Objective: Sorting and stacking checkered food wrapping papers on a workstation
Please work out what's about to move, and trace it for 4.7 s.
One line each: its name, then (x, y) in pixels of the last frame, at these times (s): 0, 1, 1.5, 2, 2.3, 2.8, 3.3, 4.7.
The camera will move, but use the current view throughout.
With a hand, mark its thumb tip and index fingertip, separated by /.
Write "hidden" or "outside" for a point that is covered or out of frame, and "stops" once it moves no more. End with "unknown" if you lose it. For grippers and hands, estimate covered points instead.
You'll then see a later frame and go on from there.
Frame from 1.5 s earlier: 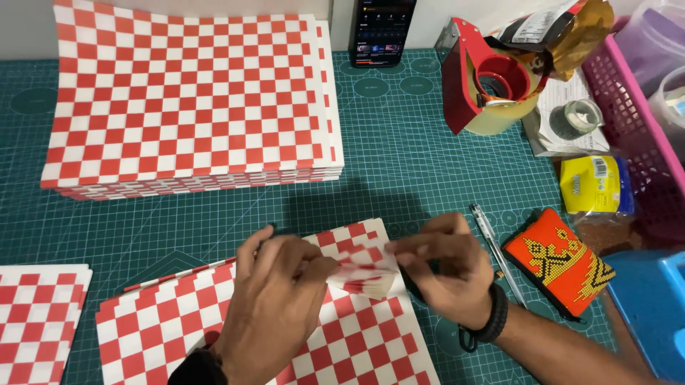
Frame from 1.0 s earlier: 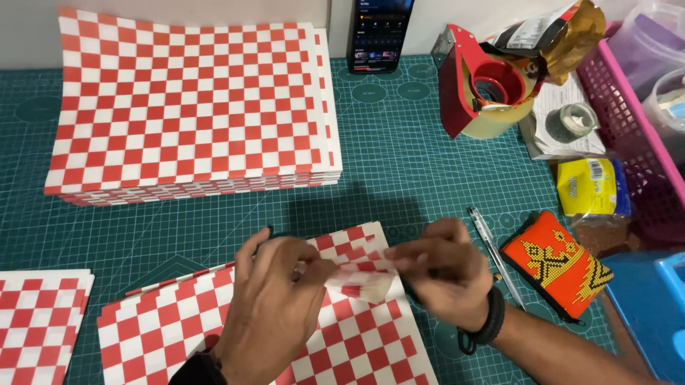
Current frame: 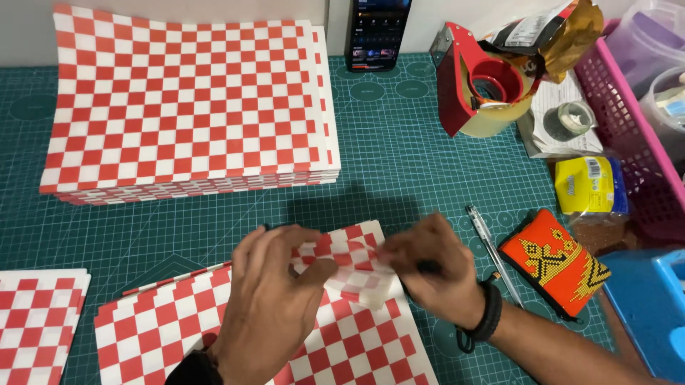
right hand: (384, 257)/(393, 264) (385, 255)/(400, 258) (387, 251)/(391, 255) (386, 249)/(395, 254) (382, 245)/(392, 235) (382, 245)/(396, 235) (404, 258)/(410, 265) (376, 246)/(391, 236)

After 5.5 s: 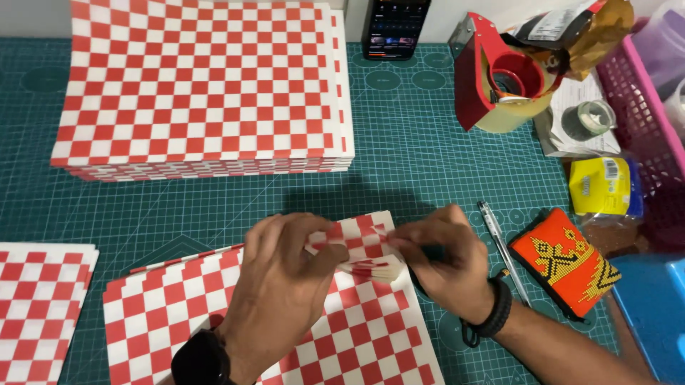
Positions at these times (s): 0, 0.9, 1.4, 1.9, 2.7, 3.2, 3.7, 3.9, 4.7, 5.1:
left hand: (327, 261)/(338, 260) (322, 257)/(342, 258) (336, 256)/(349, 256) (331, 264)/(341, 256) (330, 262)/(336, 255) (329, 259)/(336, 260) (329, 261)/(339, 260) (320, 260)/(334, 260) (331, 260)/(350, 250) (340, 267)/(345, 251)
right hand: (395, 245)/(415, 240) (388, 241)/(410, 223) (401, 237)/(416, 227) (407, 245)/(424, 250) (397, 234)/(406, 226) (409, 236)/(422, 235) (411, 242)/(417, 250) (395, 237)/(406, 224) (417, 263)/(409, 254) (403, 277)/(421, 274)

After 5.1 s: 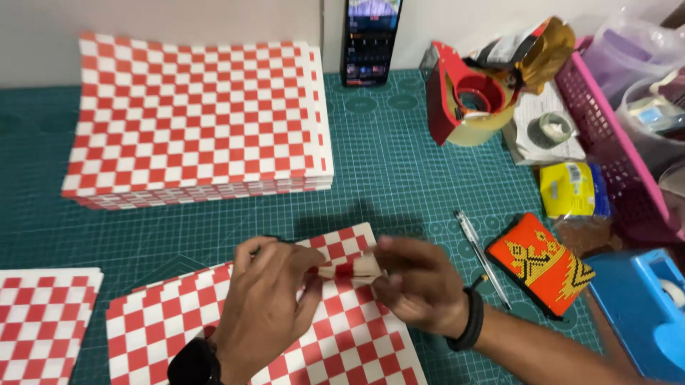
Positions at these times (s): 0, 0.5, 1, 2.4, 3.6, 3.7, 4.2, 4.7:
thin stack of red-and-white checkered papers: (43, 326) (43, 326) (43, 326) (38, 309) (5, 332) (3, 332) outside outside
batch of red-and-white checkered papers: (268, 328) (264, 373) (311, 321) (293, 296) (282, 304) (282, 301) (295, 295) (295, 322)
left hand: (319, 276)/(322, 260) (313, 309)/(326, 295) (139, 309)/(138, 296) outside outside outside outside outside
right hand: (376, 282)/(390, 277) (372, 319)/(368, 275) (377, 269)/(374, 260) (359, 279)/(368, 253) (343, 282)/(341, 254) (341, 278)/(343, 253) (358, 263)/(360, 247) (352, 291)/(358, 264)

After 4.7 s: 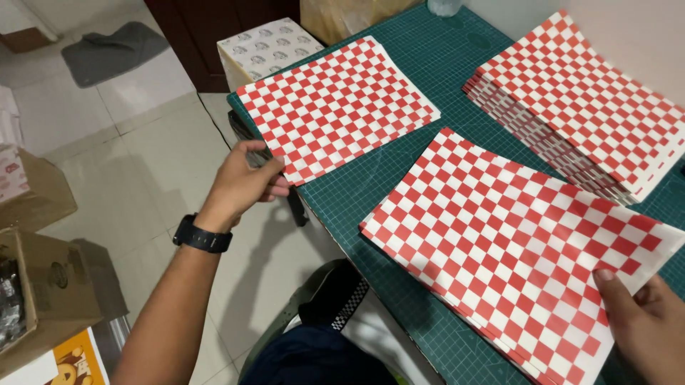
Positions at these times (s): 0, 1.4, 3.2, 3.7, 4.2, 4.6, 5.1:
thin stack of red-and-white checkered papers: (335, 108) (338, 104) hidden (451, 236) (466, 246) (476, 247) (484, 253)
right hand: (600, 267)/(608, 263) (601, 268)/(611, 264) (609, 270)/(601, 253) (604, 272)/(604, 246) (630, 266)/(593, 251) (624, 273)/(615, 244) (658, 279)/(626, 255)

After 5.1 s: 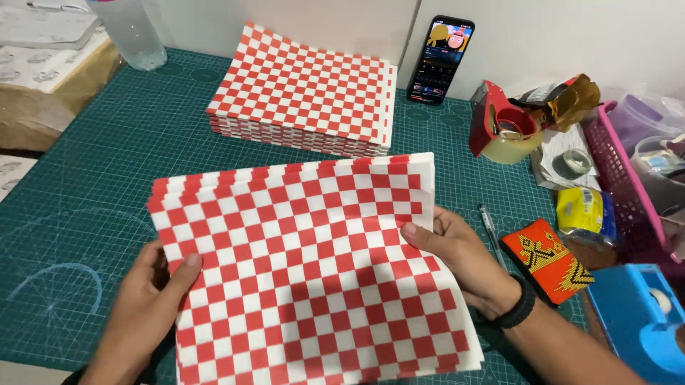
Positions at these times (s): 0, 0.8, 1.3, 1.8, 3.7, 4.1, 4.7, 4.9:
thin stack of red-and-white checkered papers: (316, 273) (292, 213) (316, 215) (317, 217) (382, 49) (344, 66) (322, 83) (324, 94)
left hand: (197, 258)/(190, 242) (149, 249)/(93, 206) (172, 238)/(149, 209) (161, 252)/(147, 219) unknown
right hand: (406, 228)/(390, 213) (455, 222)/(439, 209) (441, 224)/(436, 198) (442, 233)/(451, 194) (498, 27)/(477, 5) (401, 76)/(411, 62) (381, 94)/(388, 85) (380, 100)/(385, 92)

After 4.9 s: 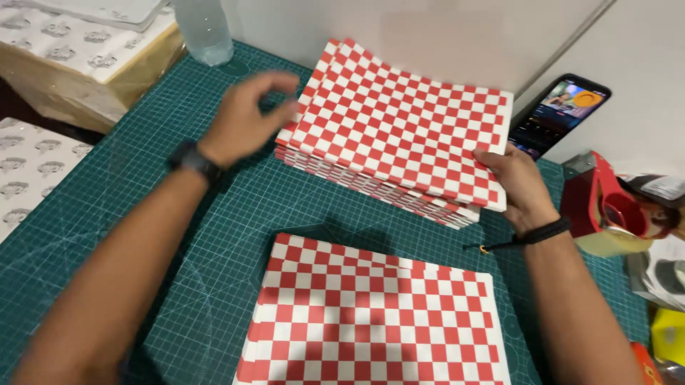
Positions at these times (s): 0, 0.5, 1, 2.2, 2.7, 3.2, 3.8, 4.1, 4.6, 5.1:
left hand: (295, 108)/(296, 85) (288, 155)/(286, 123) (290, 154)/(287, 122) (330, 167)/(324, 141) (329, 167)/(324, 139) (324, 166)/(310, 122) (322, 163)/(298, 115) (318, 163)/(302, 120) (310, 161)/(303, 125) (308, 160)/(300, 124)
right hand: (472, 153)/(475, 141) (478, 149)/(482, 135) (473, 148)/(473, 139) (499, 140)/(516, 136) (438, 214)/(444, 187) (438, 214)/(444, 184) (454, 225)/(462, 171) (463, 234)/(473, 158) (453, 229)/(462, 163) (456, 226)/(461, 174)

